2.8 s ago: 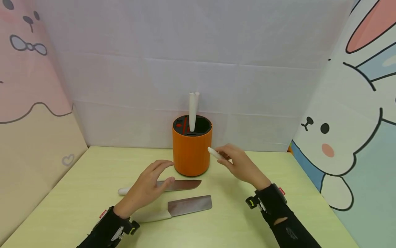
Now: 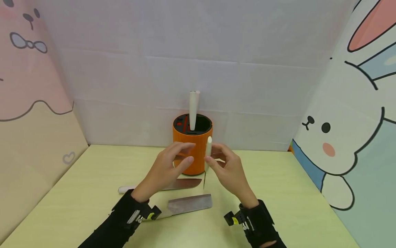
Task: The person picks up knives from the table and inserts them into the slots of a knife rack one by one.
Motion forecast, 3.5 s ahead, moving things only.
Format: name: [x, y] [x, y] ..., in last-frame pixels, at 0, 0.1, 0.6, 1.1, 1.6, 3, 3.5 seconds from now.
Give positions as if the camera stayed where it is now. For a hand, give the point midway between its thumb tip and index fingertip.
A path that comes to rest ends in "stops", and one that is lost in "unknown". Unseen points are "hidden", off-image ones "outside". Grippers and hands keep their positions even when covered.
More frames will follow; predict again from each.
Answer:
small white-handled paring knife: [207, 163] [206, 163] [207, 163] [207, 163] [207, 162] [188, 110] [187, 96]
left hand: [193, 153] [197, 150] [210, 143] [211, 143] [211, 142] [193, 89] [191, 69]

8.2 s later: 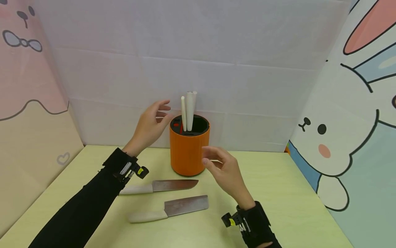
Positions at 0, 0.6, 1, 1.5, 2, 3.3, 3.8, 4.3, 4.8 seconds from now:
white-handled rectangular cleaver: [170, 209] [170, 209] [170, 209] [170, 209] [170, 209] [170, 209] [180, 206] [186, 196] [198, 178]
left hand: [171, 109] [163, 143] [157, 171] [153, 201] [151, 201] [148, 193] [147, 191] stops
right hand: [202, 156] [207, 161] [210, 166] [214, 174] [203, 184] [153, 217] [164, 213] [173, 197] [188, 176]

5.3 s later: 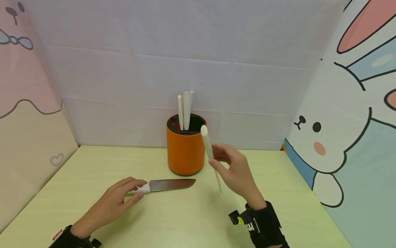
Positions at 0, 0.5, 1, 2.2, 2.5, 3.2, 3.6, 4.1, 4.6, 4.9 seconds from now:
white-handled rectangular cleaver: [212, 159] [215, 153] [213, 154] [209, 155] [209, 155] [209, 155] [209, 155] [206, 147] [192, 129] [184, 115]
left hand: [144, 189] [144, 190] [146, 185] [196, 136] [205, 130] [215, 131] [215, 131] [210, 124] [195, 100] [186, 86]
right hand: [208, 155] [215, 148] [214, 148] [209, 150] [209, 150] unknown

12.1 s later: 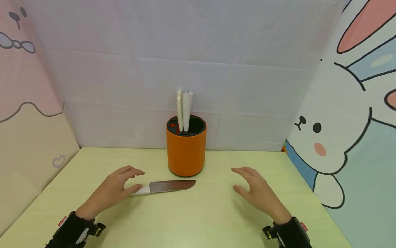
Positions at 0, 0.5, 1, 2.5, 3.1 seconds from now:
white-handled santoku knife: [154, 187] [154, 187] [154, 188] [179, 193] [197, 196]
left hand: [142, 180] [139, 187] [136, 194] [161, 197] [179, 200]
right hand: [232, 178] [230, 181] [229, 184] stops

